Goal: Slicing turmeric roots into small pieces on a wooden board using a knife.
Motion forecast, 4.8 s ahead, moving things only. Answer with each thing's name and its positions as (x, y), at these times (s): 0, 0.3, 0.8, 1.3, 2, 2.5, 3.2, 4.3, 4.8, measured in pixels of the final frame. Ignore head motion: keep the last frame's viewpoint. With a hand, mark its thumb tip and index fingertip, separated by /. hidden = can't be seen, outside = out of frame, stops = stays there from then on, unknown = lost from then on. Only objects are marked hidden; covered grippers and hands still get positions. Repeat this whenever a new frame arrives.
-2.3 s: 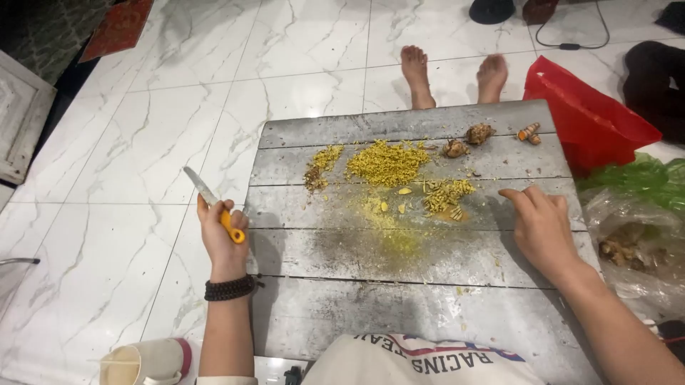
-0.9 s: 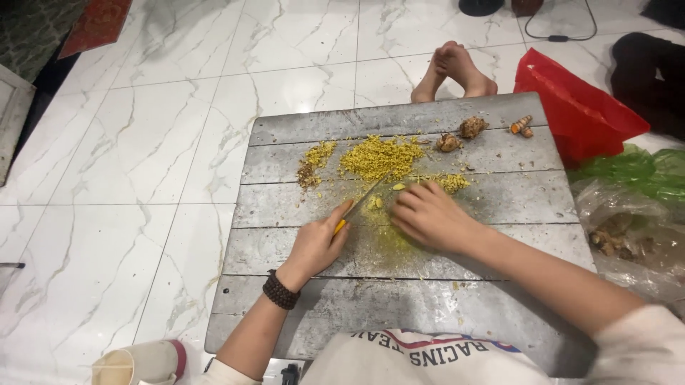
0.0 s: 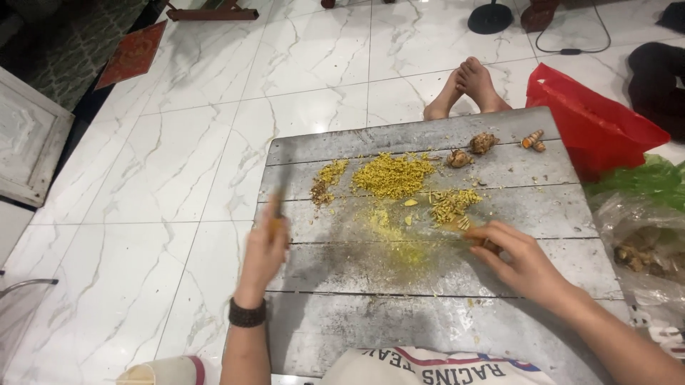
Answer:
small knife with yellow-orange handle: (279, 200) (361, 219) (369, 219) (452, 238) (443, 221) (234, 220) (192, 246) (205, 239) (212, 236)
oval yellow turmeric slice: (468, 236) (465, 229) (477, 223) (494, 221) hidden hidden hidden (490, 225) (490, 225)
left hand: (287, 212)/(279, 178) (342, 248)/(353, 219) (353, 249)/(365, 219) (416, 259)/(449, 242) (422, 244)/(432, 216) (222, 216)/(229, 194) (183, 242)/(189, 245) (201, 238)/(204, 223) (208, 234)/(212, 223)
right hand: (475, 253)/(465, 237) (475, 241)/(466, 227) (492, 231)/(479, 221) (503, 228)/(490, 213) (489, 230)/(484, 220) (467, 233)/(468, 223) (466, 234)/(465, 228) (397, 375)/(374, 359) unknown

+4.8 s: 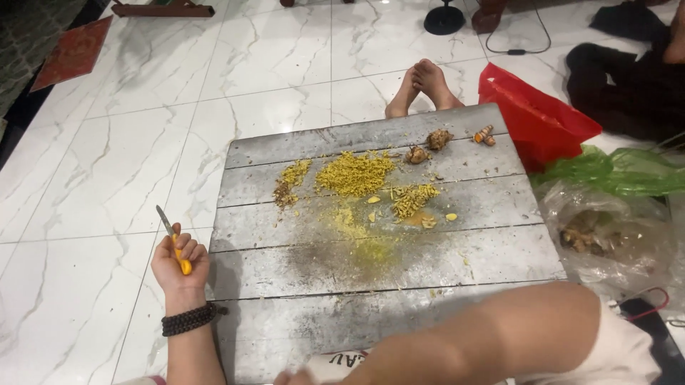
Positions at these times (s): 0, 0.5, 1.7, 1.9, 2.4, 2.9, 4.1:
small knife with yellow-orange handle: (173, 238) (177, 235) (245, 197) (285, 144) (307, 26) (212, 32) (398, 222)
left hand: (168, 237)/(173, 225) (168, 231)/(167, 224) (254, 224)/(239, 193) (285, 175)/(276, 134) (302, 70)/(290, 18) (212, 65)/(209, 30) (377, 254)/(397, 217)

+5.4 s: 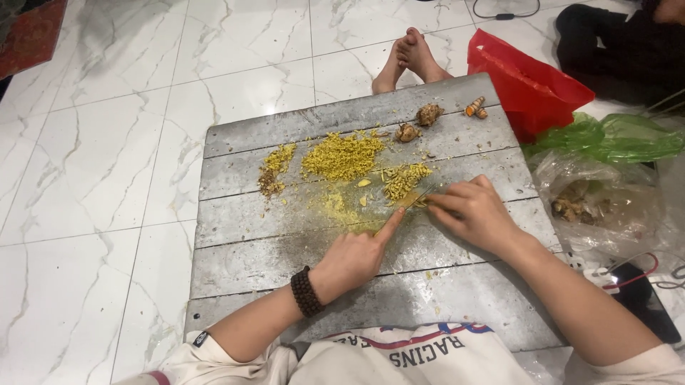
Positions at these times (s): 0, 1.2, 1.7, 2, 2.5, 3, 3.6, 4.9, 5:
right hand: (432, 206)/(431, 200) (422, 215)/(421, 207) (421, 221)/(423, 209) (422, 224)/(423, 210) (423, 225)/(425, 212) (423, 227)/(423, 211) (424, 227)/(423, 212) (425, 236)/(420, 215) (425, 234)/(421, 214)

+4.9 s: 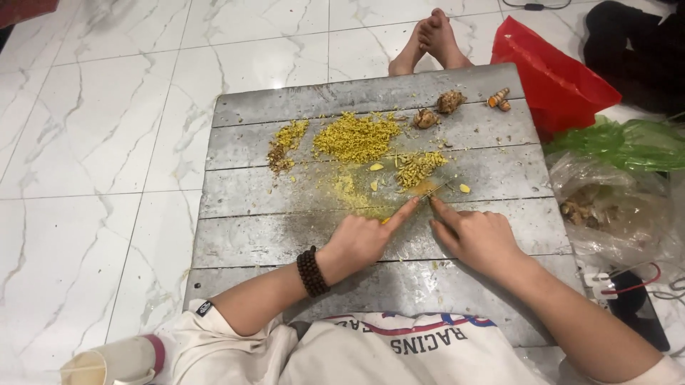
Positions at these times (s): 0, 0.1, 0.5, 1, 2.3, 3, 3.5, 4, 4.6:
left hand: (379, 231)/(413, 201) (379, 232)/(414, 203) (375, 237)/(408, 207) (385, 229)/(410, 202) (383, 239)/(414, 208) (383, 235)/(416, 207) (383, 238)/(415, 208) (392, 245)/(419, 208) (381, 241)/(407, 202)
right hand: (438, 227)/(434, 205) (438, 225)/(435, 205) (438, 218)/(437, 205) (439, 217)/(436, 201) (437, 216)/(437, 205) (437, 214)/(437, 205) (437, 218)/(440, 204) (439, 205)/(440, 200) (438, 195)/(435, 188)

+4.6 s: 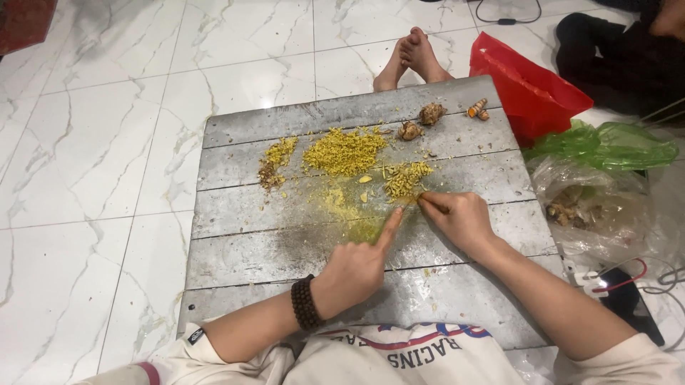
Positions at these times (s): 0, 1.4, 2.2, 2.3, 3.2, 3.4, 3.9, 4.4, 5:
oval yellow turmeric slice: (451, 196) (451, 196) (451, 196) (451, 196) (451, 196) (449, 192) (434, 196) (429, 194) (427, 195)
left hand: (370, 252)/(394, 212) (369, 255)/(395, 217) (376, 248)/(400, 213) (374, 249)/(400, 213) (383, 251)/(401, 209) (376, 242)/(398, 202) (382, 242)/(399, 202) (381, 244)/(406, 207) (377, 242)/(404, 208)
right hand: (424, 204)/(421, 198) (428, 212)/(424, 204) (431, 215)/(430, 204) (431, 215)/(429, 202) (437, 214)/(436, 204) (461, 199)/(459, 188) (441, 203)/(438, 191) (441, 213)/(437, 199) (437, 211)/(435, 201)

